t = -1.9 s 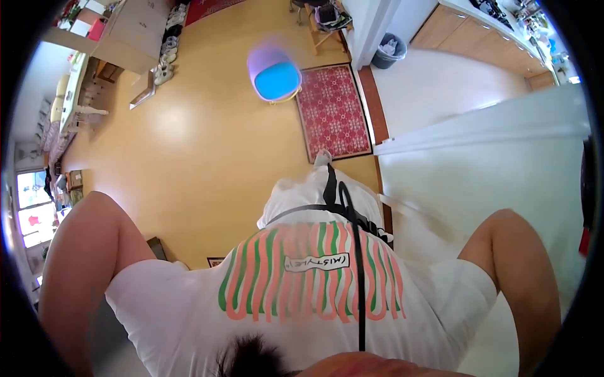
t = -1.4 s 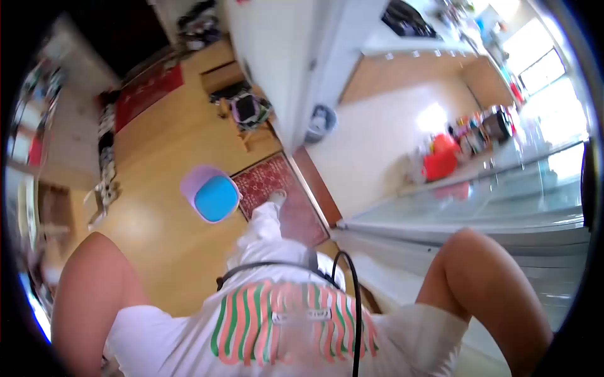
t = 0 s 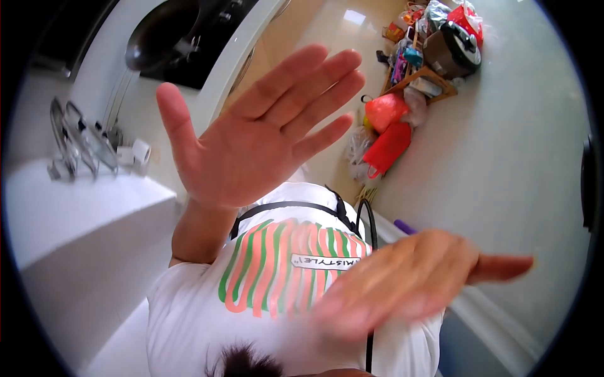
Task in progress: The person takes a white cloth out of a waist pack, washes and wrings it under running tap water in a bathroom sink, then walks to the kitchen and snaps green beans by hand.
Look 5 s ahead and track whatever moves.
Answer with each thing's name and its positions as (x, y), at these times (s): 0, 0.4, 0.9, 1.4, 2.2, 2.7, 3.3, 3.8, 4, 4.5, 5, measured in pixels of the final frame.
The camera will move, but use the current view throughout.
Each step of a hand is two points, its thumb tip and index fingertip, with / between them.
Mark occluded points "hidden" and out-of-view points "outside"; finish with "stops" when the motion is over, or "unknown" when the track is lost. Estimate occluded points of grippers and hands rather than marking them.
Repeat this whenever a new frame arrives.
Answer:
left hand: (163, 80)/(318, 46) outside (345, 13)/(338, 21) outside outside outside outside outside outside unknown
right hand: (528, 248)/(421, 312) outside (407, 12)/(403, 16) outside/(397, 0) outside outside outside outside outside unknown

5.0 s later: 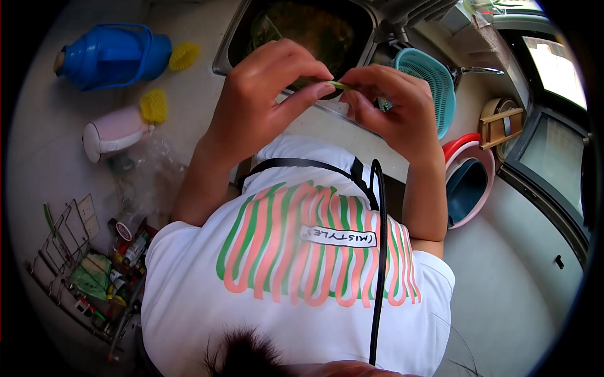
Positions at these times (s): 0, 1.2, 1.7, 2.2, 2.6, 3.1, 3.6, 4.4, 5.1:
long green bean: (326, 85) (288, 95) (305, 99) (263, 76) (251, 75) (242, 85) (241, 82) (278, 87) (271, 64)
left hand: (323, 89)/(325, 77) (290, 103)/(288, 87) (300, 98)/(302, 91) (264, 95)/(246, 70) (236, 208)/(215, 198) (228, 210)/(206, 196) (220, 195)/(197, 185) (283, 75)/(286, 65) (282, 64)/(284, 54)
right hand: (352, 96)/(350, 81) (323, 98)/(317, 87) (332, 104)/(328, 95) (324, 74)/(318, 61) (325, 52)/(319, 40) (310, 47)/(307, 37) (310, 47)/(303, 40) (317, 82)/(318, 70) (313, 80)/(309, 64)

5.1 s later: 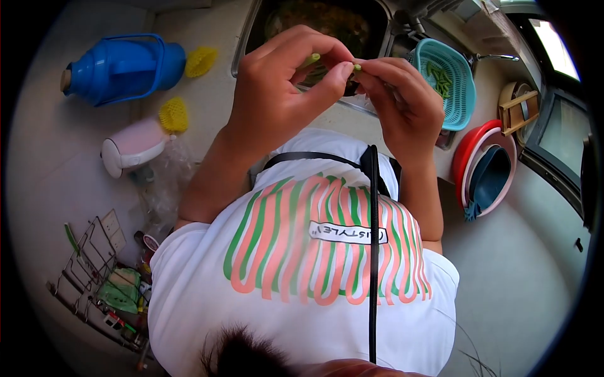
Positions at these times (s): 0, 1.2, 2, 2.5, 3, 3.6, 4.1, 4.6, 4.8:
long green bean: (326, 66) (323, 50) (354, 71) (337, 73) (340, 63) (346, 66) (336, 50) (349, 65) (354, 57)
left hand: (339, 66)/(341, 57) (329, 67)/(329, 30) (349, 72)/(354, 63) (347, 37)/(346, 23) (351, 62)/(353, 54) (361, 65)/(358, 58) (347, 57)/(351, 32) (365, 75)/(381, 31) (350, 66)/(353, 50)
right hand: (366, 81)/(364, 66) (468, 94)/(480, 82) (377, 80)/(379, 68) (357, 82)/(361, 69) (371, 70)/(374, 58) (370, 74)/(375, 66) (453, 83)/(465, 76) (367, 81)/(365, 64) (384, 72)/(384, 59)

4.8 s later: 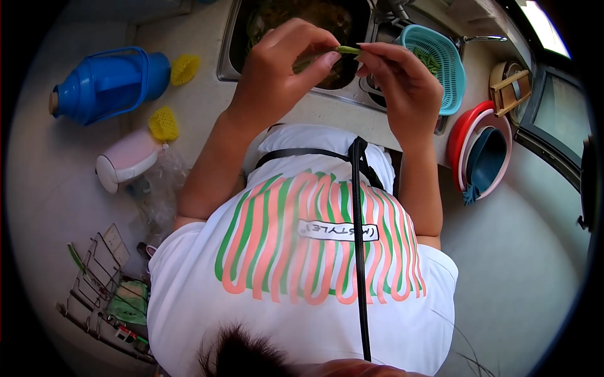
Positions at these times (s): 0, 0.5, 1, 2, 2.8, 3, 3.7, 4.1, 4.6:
long green bean: (335, 51) (337, 61) (331, 59) (320, 49) (328, 66) (324, 51) (310, 82) (317, 52) (313, 52)
left hand: (332, 61)/(334, 44) (326, 63)/(334, 53) (332, 43)/(333, 34) (330, 59)/(325, 55) (323, 68)/(330, 31) (324, 59)/(327, 38) (307, 35)/(311, 26) (323, 58)/(323, 52) (321, 58)/(317, 53)
right hand: (367, 64)/(366, 51) (357, 69)/(357, 57) (352, 65)/(357, 55) (347, 69)/(345, 56) (350, 74)/(346, 54) (350, 62)/(350, 50) (333, 71)/(336, 63) (340, 67)/(345, 52) (347, 72)/(346, 59)

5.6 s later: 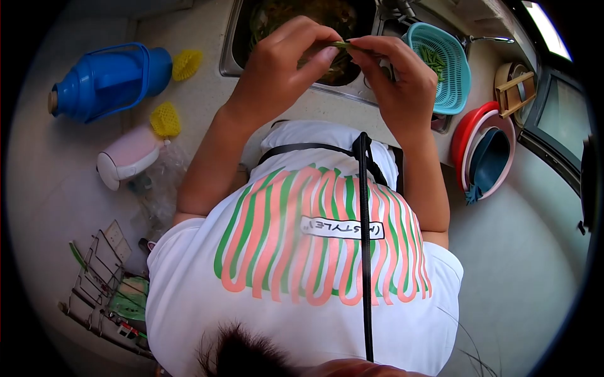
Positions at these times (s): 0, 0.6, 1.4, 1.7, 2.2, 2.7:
long green bean: (332, 45) (338, 50) (331, 49) (316, 45) (310, 54) (327, 51)
left hand: (329, 53)/(331, 39) (330, 53)/(335, 42) (332, 51)/(331, 45) (327, 50)/(324, 45) (311, 59)/(311, 23) (323, 60)/(328, 33)
right hand: (361, 55)/(360, 44) (355, 57)/(359, 48) (352, 61)/(355, 47) (349, 58)/(347, 46) (432, 57)/(443, 47) (351, 59)/(350, 47)

